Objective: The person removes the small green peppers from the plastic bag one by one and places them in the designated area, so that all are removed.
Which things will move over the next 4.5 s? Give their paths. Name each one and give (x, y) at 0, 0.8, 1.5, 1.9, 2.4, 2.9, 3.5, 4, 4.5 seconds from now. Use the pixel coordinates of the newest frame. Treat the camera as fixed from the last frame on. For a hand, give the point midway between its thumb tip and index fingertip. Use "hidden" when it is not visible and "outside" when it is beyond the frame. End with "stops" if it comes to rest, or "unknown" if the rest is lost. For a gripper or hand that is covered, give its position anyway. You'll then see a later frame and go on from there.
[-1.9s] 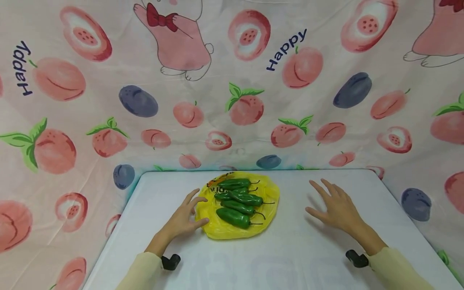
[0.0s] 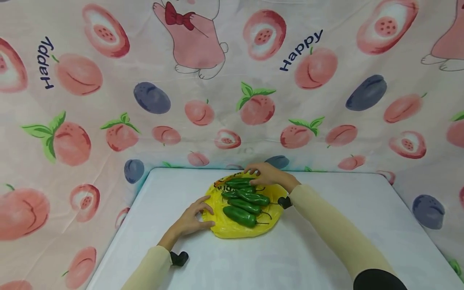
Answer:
small green pepper: (241, 182) (238, 182) (238, 183) (238, 183) (240, 180) (242, 177) (247, 176) (259, 176) (275, 174)
right hand: (248, 178) (243, 182) (242, 183) (243, 183) (244, 181) (247, 179) (252, 178) (264, 178) (279, 177)

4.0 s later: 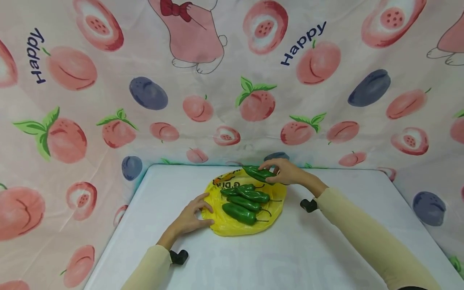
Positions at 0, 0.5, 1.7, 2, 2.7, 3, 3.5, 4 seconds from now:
small green pepper: (259, 173) (275, 172) (305, 175) (307, 177) (307, 180) stops
right hand: (264, 175) (279, 174) (307, 177) (310, 178) (308, 180) stops

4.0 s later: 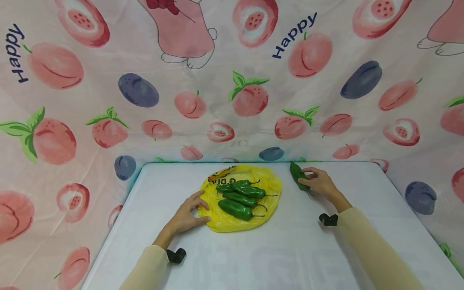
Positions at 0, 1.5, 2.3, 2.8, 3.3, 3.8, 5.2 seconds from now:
right hand: (300, 175) (301, 177) (302, 171) (299, 168) (293, 168) (284, 168) (251, 179)

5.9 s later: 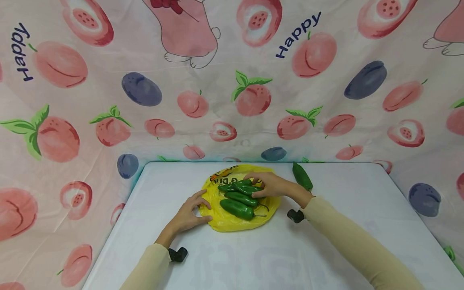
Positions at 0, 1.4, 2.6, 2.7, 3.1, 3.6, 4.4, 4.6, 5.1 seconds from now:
small green pepper: (249, 191) (248, 189) (253, 181) (254, 181) (261, 178) (273, 173) (298, 165) (305, 166) (317, 169)
right hand: (249, 188) (248, 191) (254, 184) (255, 183) (261, 180) (274, 175) (299, 168) (305, 168) (317, 169)

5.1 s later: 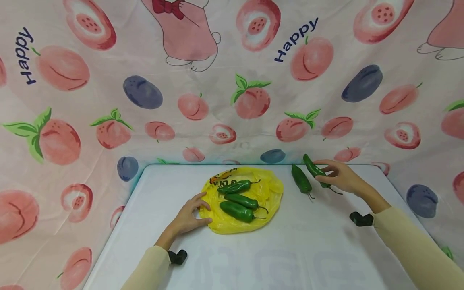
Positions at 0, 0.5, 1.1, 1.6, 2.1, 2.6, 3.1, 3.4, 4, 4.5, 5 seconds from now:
small green pepper: (316, 171) (322, 173) (319, 179) (316, 180) stops

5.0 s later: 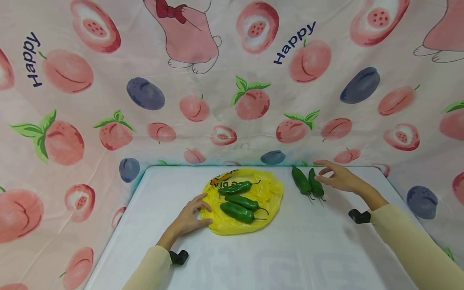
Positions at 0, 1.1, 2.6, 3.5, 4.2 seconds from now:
right hand: (314, 171) (285, 163) (245, 169) (234, 182) (235, 187)

